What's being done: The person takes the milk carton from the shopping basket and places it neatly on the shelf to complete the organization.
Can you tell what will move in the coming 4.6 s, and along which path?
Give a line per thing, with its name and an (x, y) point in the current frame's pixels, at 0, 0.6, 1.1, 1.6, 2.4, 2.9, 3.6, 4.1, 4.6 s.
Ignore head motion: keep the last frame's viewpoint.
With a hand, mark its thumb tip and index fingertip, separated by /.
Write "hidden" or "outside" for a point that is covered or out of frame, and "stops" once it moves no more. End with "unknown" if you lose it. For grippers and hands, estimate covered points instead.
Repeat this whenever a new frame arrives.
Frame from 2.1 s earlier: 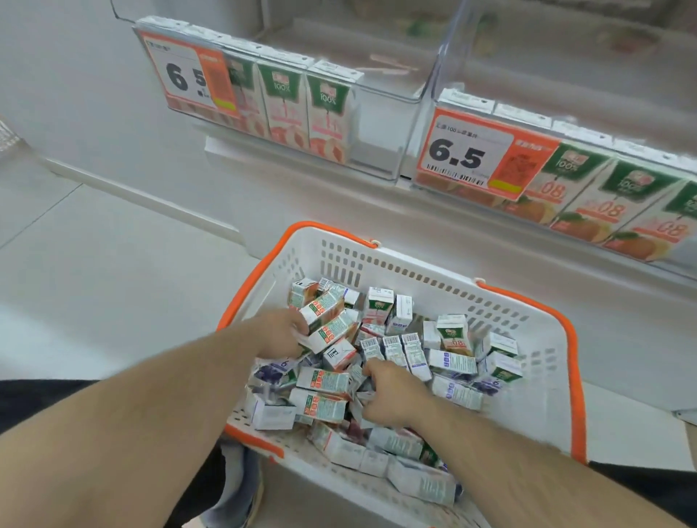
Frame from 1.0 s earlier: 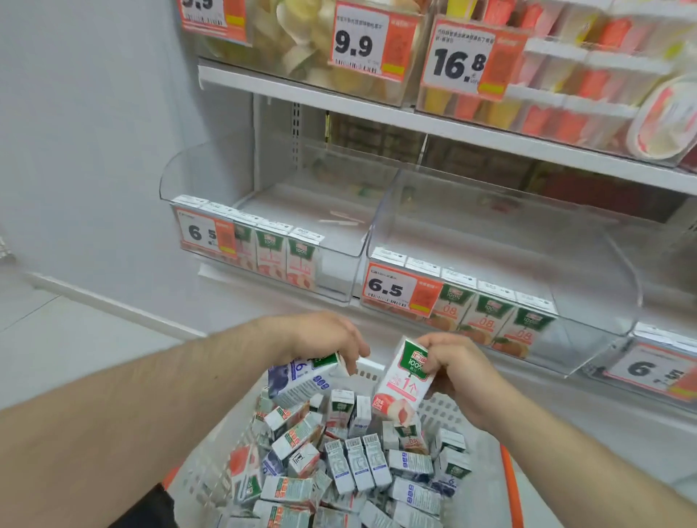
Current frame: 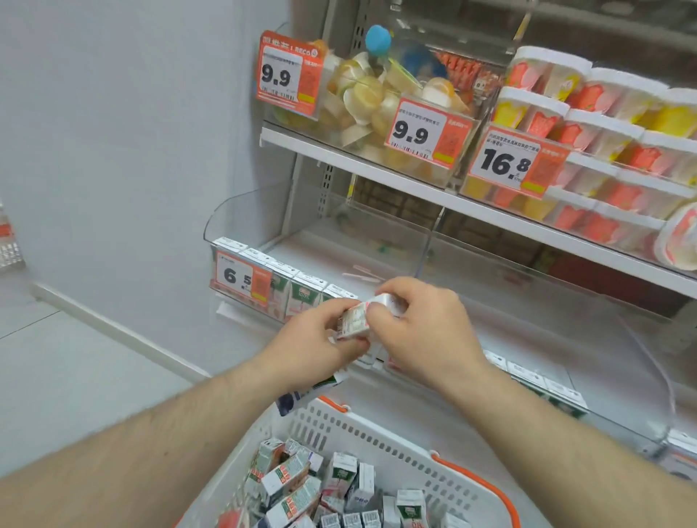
pink peach juice carton: (365, 318) (377, 307) (365, 330) (367, 329) (352, 325) stops
purple grape juice carton: (308, 393) (313, 375) (313, 377) (326, 373) (546, 422) outside outside outside outside
left hand: (368, 340)/(374, 311) (339, 334)/(345, 320) (344, 333)/(347, 321) (349, 319)/(354, 320) (522, 363)/(521, 377) outside (688, 520)/outside (689, 518)/outside outside
right hand: (370, 300)/(371, 299) (367, 277)/(364, 284) (329, 273)/(349, 296) (329, 254)/(346, 272) (522, 403)/(546, 376) outside outside outside outside

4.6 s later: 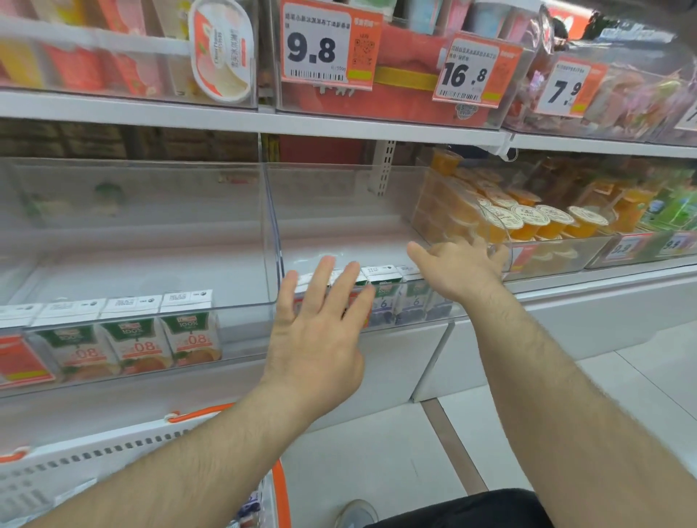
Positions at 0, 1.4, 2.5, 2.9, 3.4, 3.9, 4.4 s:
pink peach juice carton: hidden hidden outside outside outside (181, 469) (236, 415)
orange juice carton: hidden hidden hidden hidden outside (87, 510) (144, 517)
left hand: (340, 350)/(355, 287) (373, 301)/(352, 265) outside outside outside (75, 513)/(94, 458) (191, 431)/(167, 448)
right hand: (410, 246)/(418, 261) (368, 301)/(367, 277) outside outside outside (219, 506)/(164, 477) (258, 459)/(212, 421)

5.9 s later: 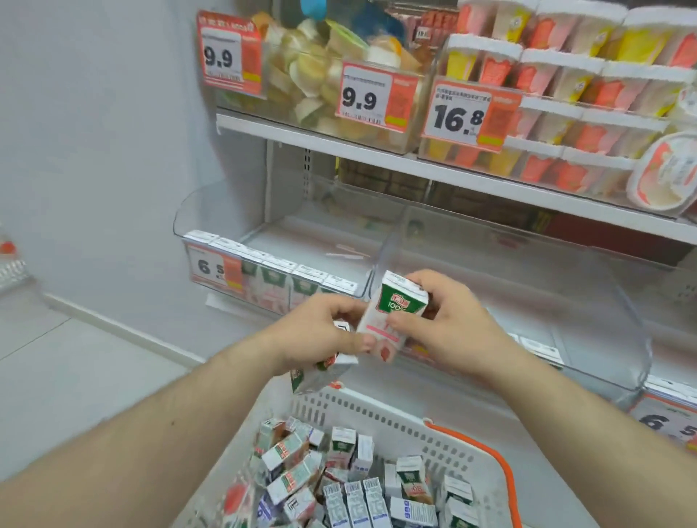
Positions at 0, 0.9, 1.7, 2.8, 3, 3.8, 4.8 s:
pink peach juice carton: (390, 316) (219, 225) (210, 229) stops
orange juice carton: (321, 370) (218, 295) (215, 288) (418, 339) (461, 347) (600, 401) (595, 406)
left hand: (375, 344)/(387, 328) (220, 244)/(205, 239) (191, 230)/(173, 250) (395, 318)/(409, 324) (440, 334)/(457, 332) (507, 378)/(527, 342) (508, 375)/(535, 329)
right hand: (388, 318)/(392, 300) (228, 234)/(228, 239) (211, 220)/(225, 243) (422, 329)/(425, 322) (481, 324)/(477, 329) (567, 347)/(585, 362) (543, 341)/(568, 339)

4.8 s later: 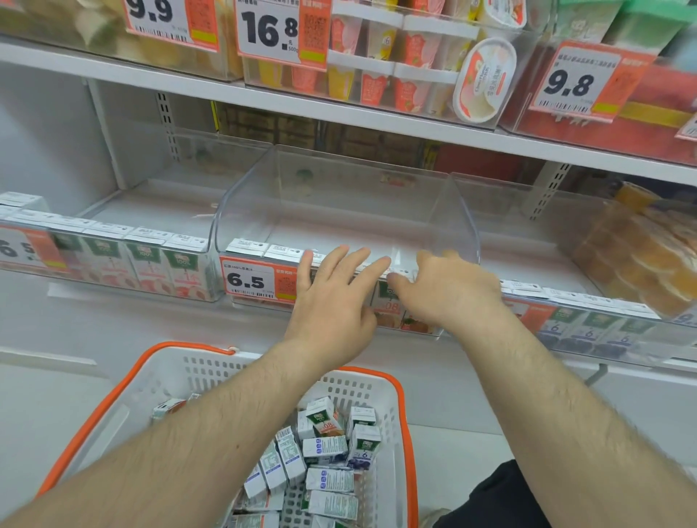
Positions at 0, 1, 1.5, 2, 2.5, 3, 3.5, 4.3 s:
orange juice carton: (444, 316) (427, 302) stops
purple grape juice carton: hidden outside outside (355, 412) (357, 354) (482, 316) (692, 325) (680, 317)
orange juice carton: hidden hidden (220, 515) (267, 392) (271, 418) (388, 399) (430, 378) (481, 351)
left hand: (365, 305)/(385, 255) (229, 526)/(238, 494) (213, 504)/(241, 473) (260, 356)/(266, 355) (306, 367)/(319, 348) (469, 350)/(450, 347) (566, 352)/(588, 300) (550, 350)/(591, 299)
right hand: (393, 266)/(421, 260) (320, 495)/(332, 500) (328, 527)/(352, 495) (354, 386)/(368, 378) (342, 352)/(354, 274) (455, 311)/(487, 256) (688, 311)/outside (670, 299)/(662, 309)

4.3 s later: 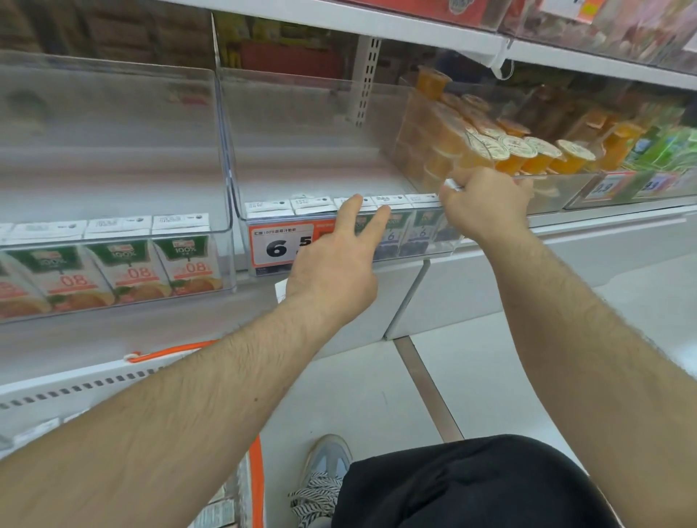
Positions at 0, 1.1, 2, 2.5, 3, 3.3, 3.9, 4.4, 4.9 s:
purple grape juice carton: (457, 199) hidden (452, 227) (452, 227) (452, 227) (452, 227) (452, 227) (452, 227) hidden
orange juice carton: (282, 291) (265, 364) (299, 355) (297, 355) (300, 340) (292, 326) (188, 348) outside outside
left hand: (352, 267)/(379, 200) (316, 280)/(323, 260) (327, 263)/(319, 238) (320, 266)/(322, 251) (317, 248)/(319, 255) (294, 240)/(309, 259) (122, 290)/(156, 292) outside outside
right hand: (451, 183)/(450, 194) (249, 170)/(275, 198) (354, 152)/(378, 222) (353, 161)/(393, 208) (249, 160)/(305, 202) (270, 120)/(301, 186) (193, 328)/(160, 368) outside outside

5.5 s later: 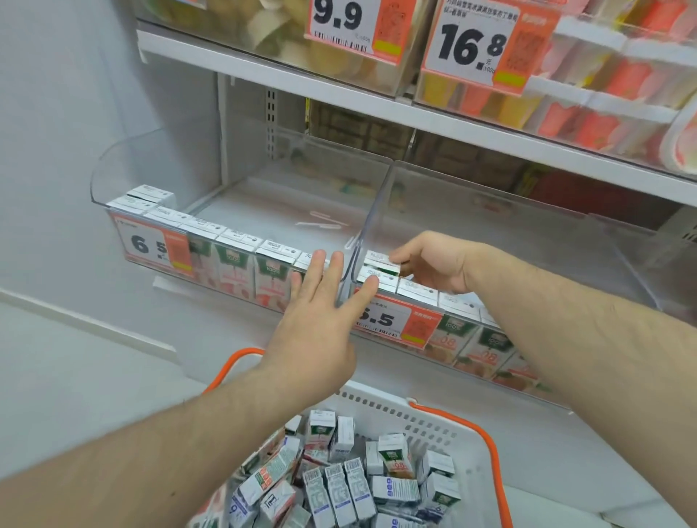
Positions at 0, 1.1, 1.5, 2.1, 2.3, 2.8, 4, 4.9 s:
pink peach juice carton: hidden hidden hidden (285, 466) (285, 449) (332, 387) (415, 424) (649, 402)
purple grape juice carton: (319, 498) (319, 498) (319, 498) (336, 478) (343, 470) (365, 446) (476, 432) outside
left hand: (337, 326)/(373, 260) (295, 447)/(313, 424) (271, 521)/(300, 485) (274, 470)/(291, 442) (268, 461)/(289, 421) (323, 400)/(324, 339) (468, 476)/(450, 413) (685, 415)/(673, 341)
right hand: (390, 266)/(378, 280) (362, 401)/(346, 408) (372, 525)/(353, 523) outside/(303, 463) (322, 527)/(304, 455) (368, 475)/(386, 374) (486, 447)/(488, 366) outside

